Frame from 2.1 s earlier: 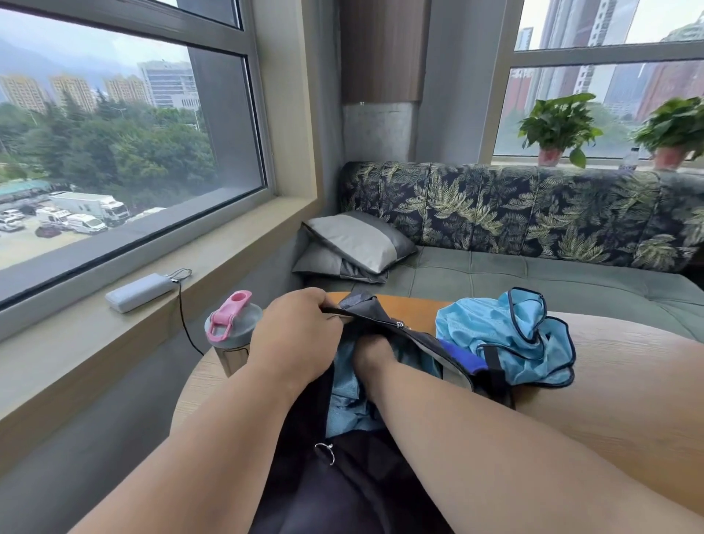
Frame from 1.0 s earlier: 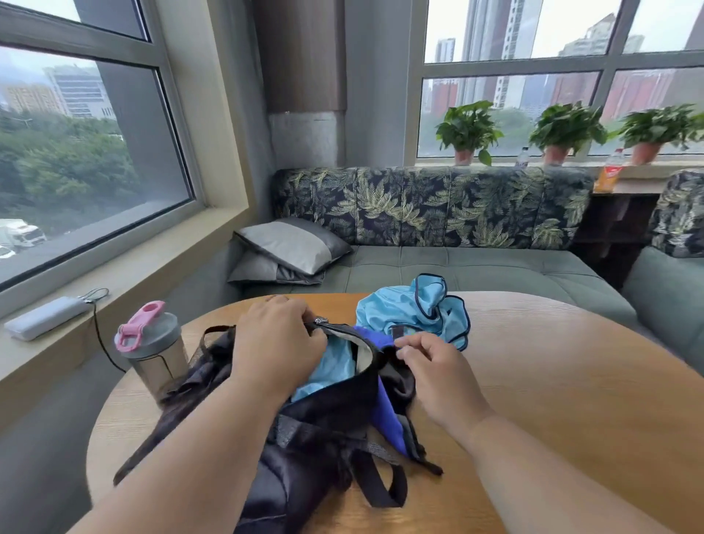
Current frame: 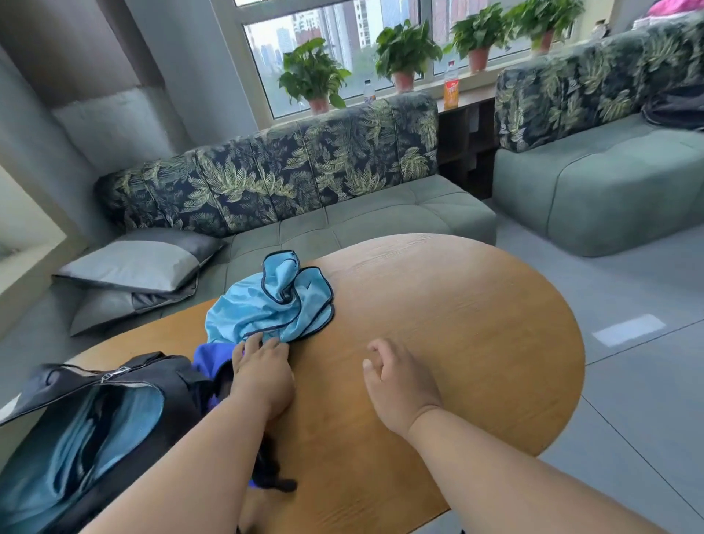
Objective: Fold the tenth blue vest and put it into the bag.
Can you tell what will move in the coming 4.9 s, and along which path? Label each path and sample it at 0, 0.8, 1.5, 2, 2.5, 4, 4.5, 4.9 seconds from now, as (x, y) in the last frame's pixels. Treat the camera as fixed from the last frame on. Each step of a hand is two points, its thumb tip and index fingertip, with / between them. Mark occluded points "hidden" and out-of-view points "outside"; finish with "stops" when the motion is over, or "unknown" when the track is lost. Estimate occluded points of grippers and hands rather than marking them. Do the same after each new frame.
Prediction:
light blue vest with black trim: (273, 303) (323, 371) (333, 360) (316, 327) (287, 326) (271, 471) (279, 475) (317, 464)
left hand: (284, 365)/(288, 353) (212, 480)/(225, 431) unknown
right hand: (368, 357)/(367, 348) (400, 412)/(386, 391) outside (361, 83)/(326, 88) (346, 78)/(369, 88) (340, 416)/(334, 394) (350, 465)/(354, 461) (344, 311)/(349, 322)

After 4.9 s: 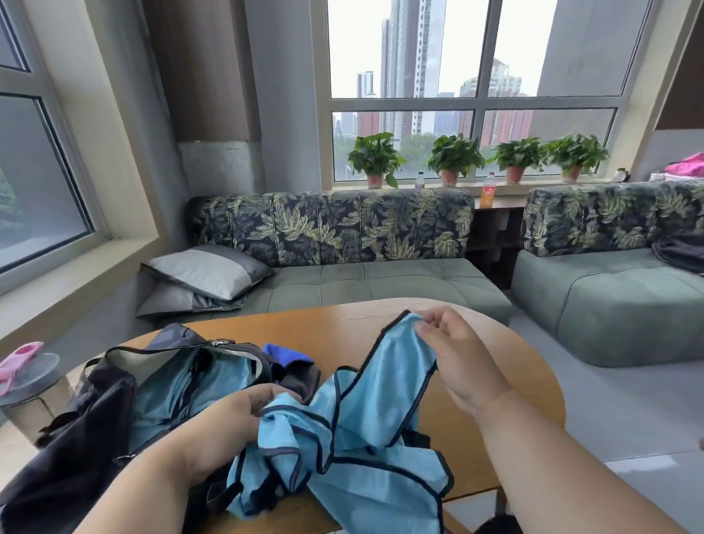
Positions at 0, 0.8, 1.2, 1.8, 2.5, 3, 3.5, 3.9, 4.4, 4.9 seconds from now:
light blue vest with black trim: (354, 440) (384, 503) outside outside outside outside outside outside outside outside
left hand: (282, 442)/(304, 414) (353, 422)/(350, 430) (370, 416)/(366, 410) (353, 426)/(375, 396) (328, 380)/(338, 392) (308, 376)/(323, 383) (313, 408)/(328, 414) (352, 423)/(352, 446) (330, 390)/(354, 400) (362, 449)/(361, 411)
right hand: (414, 323)/(416, 330) (385, 328)/(391, 332) (385, 342)/(393, 348) (369, 378)/(378, 376) (389, 384)/(382, 371) (360, 458)/(360, 403) (377, 401)/(379, 407) (387, 396)/(388, 401) (352, 418)/(365, 416) (376, 358)/(374, 366)

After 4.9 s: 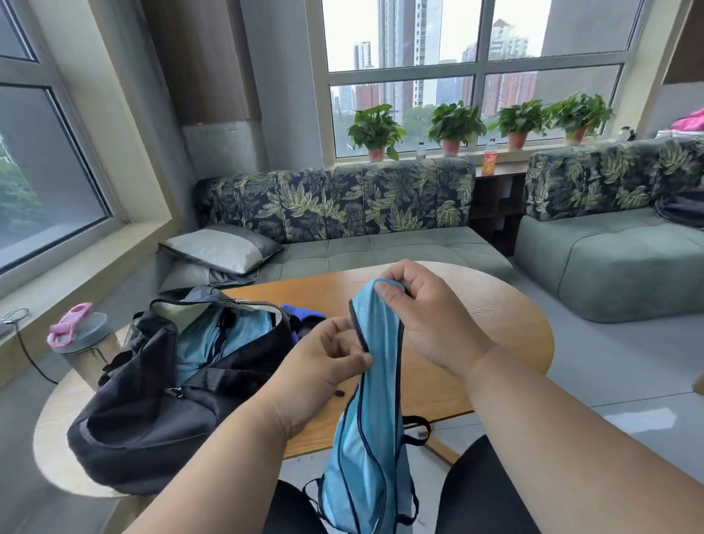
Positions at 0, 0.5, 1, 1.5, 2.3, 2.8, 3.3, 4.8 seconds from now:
light blue vest with black trim: (370, 429) (384, 386) (382, 414) (361, 429) (372, 402) (369, 409) (368, 414) (372, 418)
left hand: (370, 358)/(368, 332) (355, 451)/(330, 434) (282, 380)/(295, 375) (314, 322)/(315, 255) (312, 284)/(338, 318) (313, 286)/(344, 307) (318, 300)/(329, 311) (344, 361)/(334, 335)
right hand: (378, 283)/(376, 290) (419, 214)/(414, 222) (426, 240)/(424, 251) (338, 329)/(335, 333) (347, 325)/(346, 323) (350, 321)/(357, 324) (365, 304)/(356, 311) (361, 317)/(359, 324)

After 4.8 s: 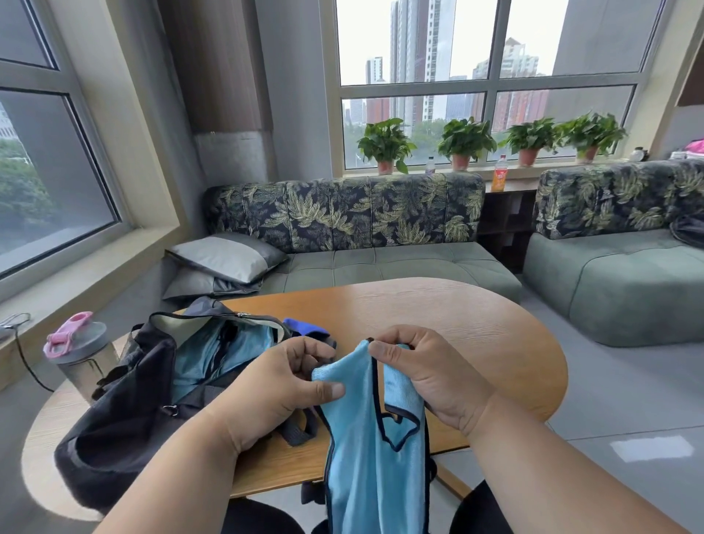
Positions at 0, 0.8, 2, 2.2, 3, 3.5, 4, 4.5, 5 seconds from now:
light blue vest with black trim: (376, 457) (371, 449) (353, 430) (355, 431) (389, 432) (347, 444) (370, 448) (379, 444) (368, 454)
left hand: (348, 393)/(338, 362) (324, 321)/(303, 324) (311, 298)/(296, 242) (330, 314)/(321, 255) (336, 333)/(342, 337) (316, 325)/(318, 294) (307, 331)/(314, 318) (326, 352)/(334, 337) (317, 321)/(317, 345)
right hand: (368, 344)/(365, 350) (392, 315)/(394, 316) (378, 300)/(373, 291) (347, 323)/(342, 313) (369, 311)/(354, 305) (351, 335)/(347, 340) (369, 318)/(366, 339) (381, 308)/(367, 327) (358, 344)/(361, 314)

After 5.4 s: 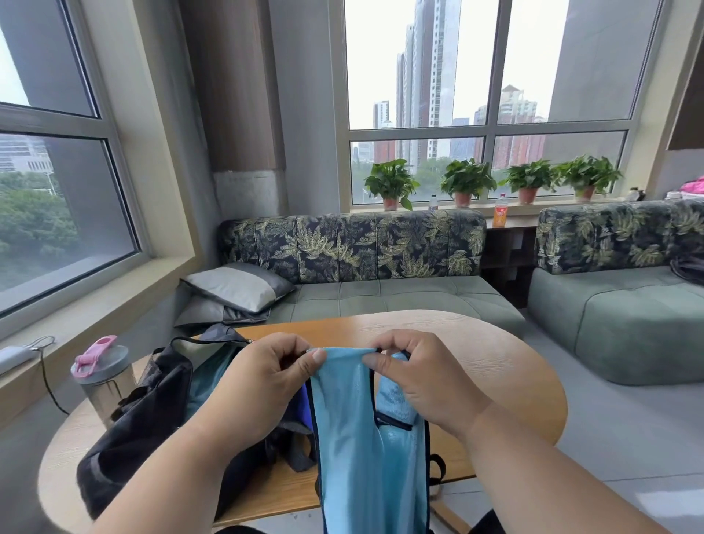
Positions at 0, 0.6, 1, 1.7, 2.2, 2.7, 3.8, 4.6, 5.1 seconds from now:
light blue vest with black trim: (371, 462) (345, 436) (346, 426) (377, 445) (372, 456) (358, 453) (348, 466) (351, 469) (354, 475)
left hand: (322, 348)/(309, 371) (166, 266)/(185, 284) (154, 249)/(191, 253) (353, 315)/(368, 335) (369, 349)/(379, 352) (324, 324)/(337, 349) (309, 326)/(330, 347) (308, 339)/(329, 360) (316, 346)/(333, 368)
right hand: (364, 355)/(366, 357) (477, 239)/(478, 239) (492, 238)/(487, 237) (364, 314)/(360, 304) (339, 335)/(345, 329) (351, 381)/(356, 367) (339, 390)/(330, 382) (336, 393)/(330, 386) (341, 399)/(336, 394)

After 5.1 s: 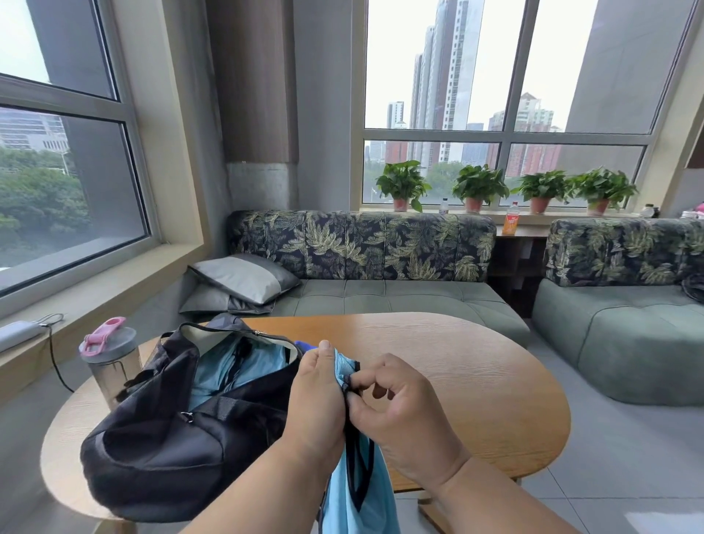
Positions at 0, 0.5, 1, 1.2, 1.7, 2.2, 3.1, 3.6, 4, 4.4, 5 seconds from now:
light blue vest with black trim: (359, 473) (366, 458) (382, 464) (379, 464) (369, 461) (377, 457) (359, 448) (353, 452) (342, 446) (349, 447) (361, 449)
left hand: (327, 342)/(342, 364) (341, 343)/(341, 345) (361, 397)/(369, 359) (360, 415)/(363, 400) (350, 386)/(326, 379) (340, 351)/(350, 361) (345, 326)/(341, 332) (334, 324)/(339, 328) (298, 318)/(308, 322) (254, 322)/(264, 327) (320, 343)/(341, 372)
right hand: (350, 396)/(345, 391) (385, 367)/(377, 364) (384, 379)/(379, 379) (387, 385)/(385, 385) (397, 379)/(392, 379) (391, 370)/(390, 372) (353, 429)/(362, 424) (366, 433)/(360, 437) (375, 445)/(384, 458) (380, 412)/(397, 417) (395, 391)/(398, 399)

